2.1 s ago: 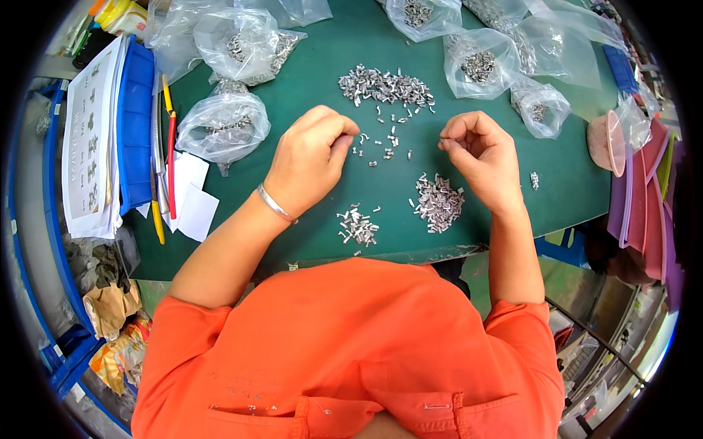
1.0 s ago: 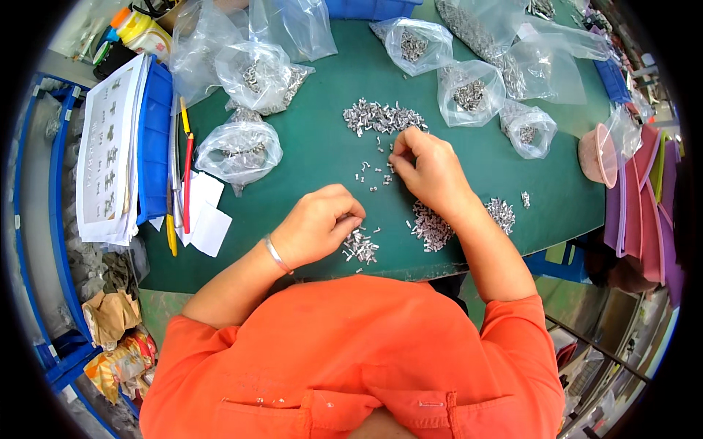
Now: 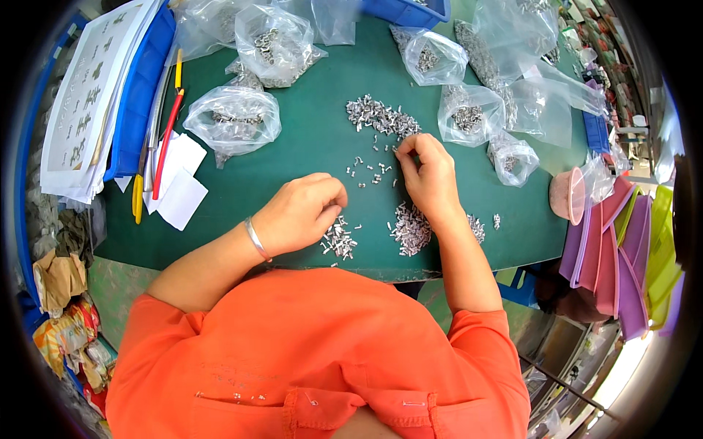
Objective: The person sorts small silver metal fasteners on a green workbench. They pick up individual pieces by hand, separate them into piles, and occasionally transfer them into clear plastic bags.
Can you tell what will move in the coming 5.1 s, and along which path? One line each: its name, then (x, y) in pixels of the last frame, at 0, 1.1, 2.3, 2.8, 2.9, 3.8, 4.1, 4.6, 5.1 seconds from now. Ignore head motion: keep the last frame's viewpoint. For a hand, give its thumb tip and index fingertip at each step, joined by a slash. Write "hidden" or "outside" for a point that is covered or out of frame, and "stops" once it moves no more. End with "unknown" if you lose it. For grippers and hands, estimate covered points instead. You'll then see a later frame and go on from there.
left hand: (336, 208)/(339, 203) (339, 169)/(341, 165) (353, 159)/(357, 152) (351, 160)/(356, 157) (352, 160)/(356, 155) (331, 170)/(334, 165) (328, 179)/(331, 176) (329, 181)/(332, 176) (332, 168)/(333, 163)
right hand: (404, 154)/(406, 151) (371, 201)/(381, 202) (407, 180)/(407, 174) (399, 182)/(402, 175) (409, 178)/(410, 172) (390, 222)/(390, 219) (408, 199)/(405, 193) (419, 190)/(423, 184) (399, 184)/(398, 177)

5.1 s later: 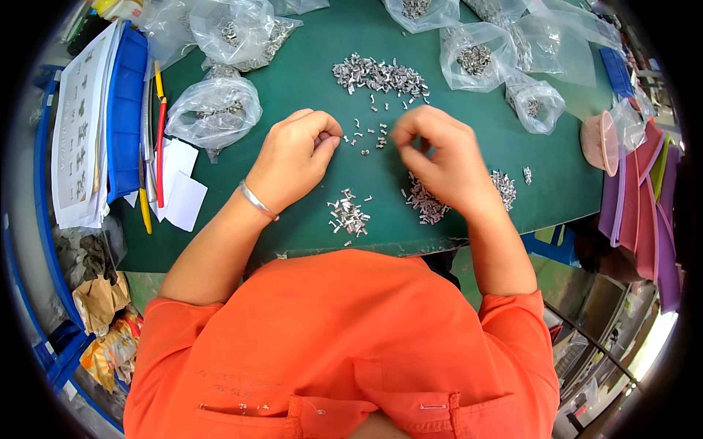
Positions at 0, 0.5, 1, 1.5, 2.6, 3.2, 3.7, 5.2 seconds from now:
left hand: (332, 139)/(333, 134) (332, 139)/(332, 134) (333, 139)/(332, 134) (353, 138)/(351, 133) (344, 121)/(346, 112) (327, 121)/(333, 113) (341, 130)/(344, 125) (351, 136)/(350, 130)
right hand: (409, 145)/(406, 138) (368, 120)/(367, 111) (367, 124)/(365, 113) (430, 135)/(424, 131) (385, 108)/(382, 102) (373, 124)/(368, 117) (375, 127)/(374, 124) (377, 119)/(378, 117)

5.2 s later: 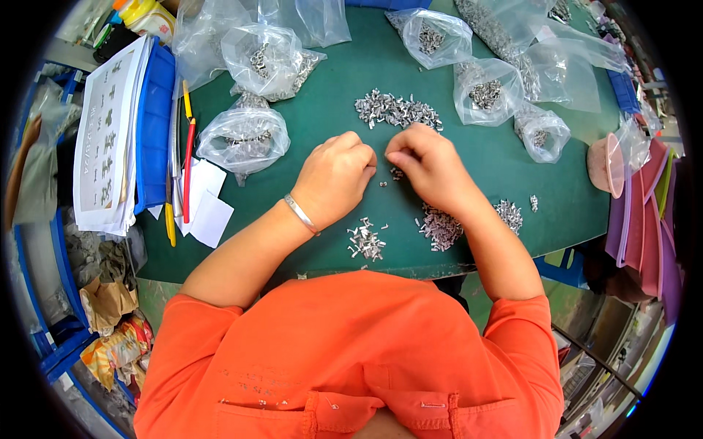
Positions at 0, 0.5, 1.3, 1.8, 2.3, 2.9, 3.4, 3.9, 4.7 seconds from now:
small bunch of silver metal fasteners: hidden (416, 163) (457, 185) (502, 194) hidden hidden hidden hidden hidden
left hand: (370, 166)/(369, 161) (381, 161)/(376, 144) unknown
right hand: (394, 151)/(395, 150) (393, 162)/(387, 151) (496, 167)/(452, 155) (511, 190)/(502, 164) (541, 202)/(540, 188) (464, 161)/(463, 154) (443, 163)/(442, 155) (449, 143)/(439, 131) (436, 146)/(432, 135)

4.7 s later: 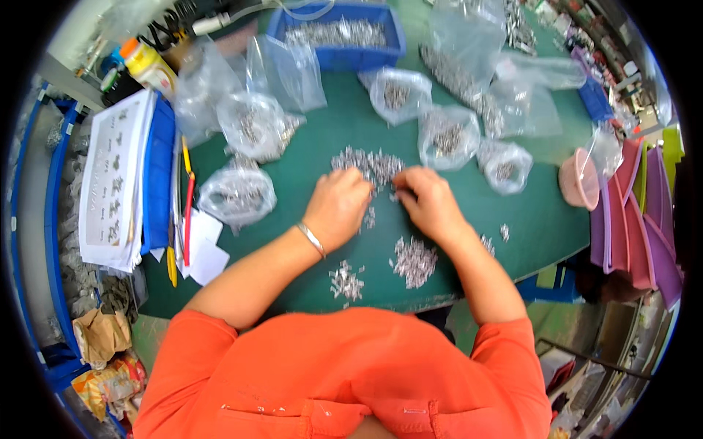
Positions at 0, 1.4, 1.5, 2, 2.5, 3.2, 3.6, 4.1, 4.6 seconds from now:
left hand: (366, 199)/(369, 194) (335, 219)/(343, 215) (326, 215)/(333, 209) (334, 221)/(339, 217) (350, 232)/(352, 228) (182, 76)/(180, 70) (203, 82)/(208, 81) (245, 78)/(248, 69) (342, 219)/(350, 213)
right hand: (403, 192)/(399, 183) (407, 216)/(390, 205) (403, 215)/(386, 205) (385, 213)/(380, 204) (373, 231)/(367, 224) (381, 212)/(383, 209) (383, 214)/(383, 209) (379, 235)/(364, 227) (384, 226)/(375, 215)

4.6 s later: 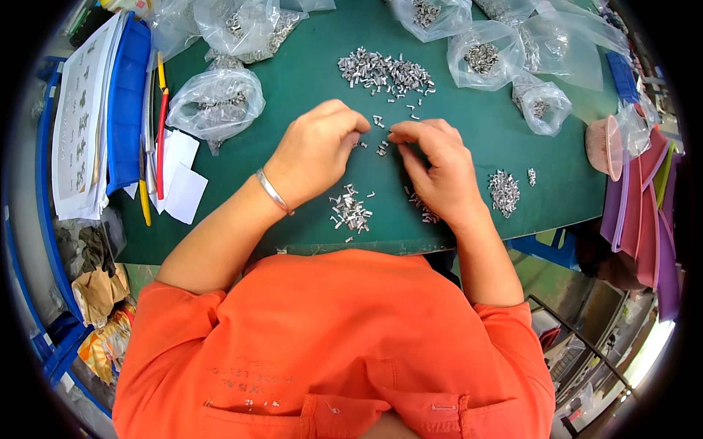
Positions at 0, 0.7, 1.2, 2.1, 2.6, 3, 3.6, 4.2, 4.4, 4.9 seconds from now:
left hand: (352, 134)/(362, 127) (364, 127)/(365, 119) (379, 144)/(378, 141) (358, 119)/(357, 119) (373, 123)/(369, 118) (358, 98)/(359, 95) (349, 147)/(350, 140) (349, 101)/(354, 99) (365, 97)/(363, 92) (363, 95)/(359, 100)
right hand: (404, 147)/(396, 132) (400, 155)/(397, 145) (397, 134)/(394, 128) (399, 132)/(396, 131) (456, 120)/(450, 117) (387, 155)/(388, 146) (371, 151)/(378, 151) (389, 108)/(392, 102) (416, 80)/(411, 90) (383, 97)/(387, 100)

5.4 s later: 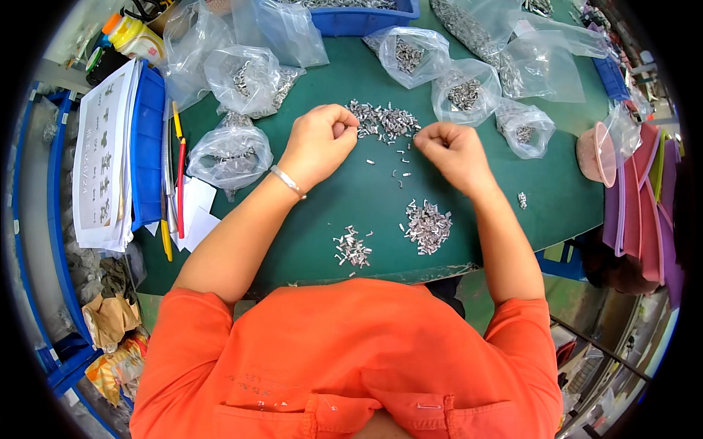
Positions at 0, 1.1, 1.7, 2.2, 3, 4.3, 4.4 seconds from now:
left hand: (351, 130)/(352, 125) (380, 148)/(381, 144) (381, 156)/(379, 153) (383, 160)/(384, 154) (359, 118)/(361, 118) (370, 151)/(370, 146) (370, 151)/(370, 146)
right hand: (418, 143)/(417, 142) (407, 143)/(410, 138) (404, 140)/(393, 130) (420, 149)/(414, 144) (416, 132)/(413, 135) (400, 150)/(398, 147) (401, 152)/(398, 148)

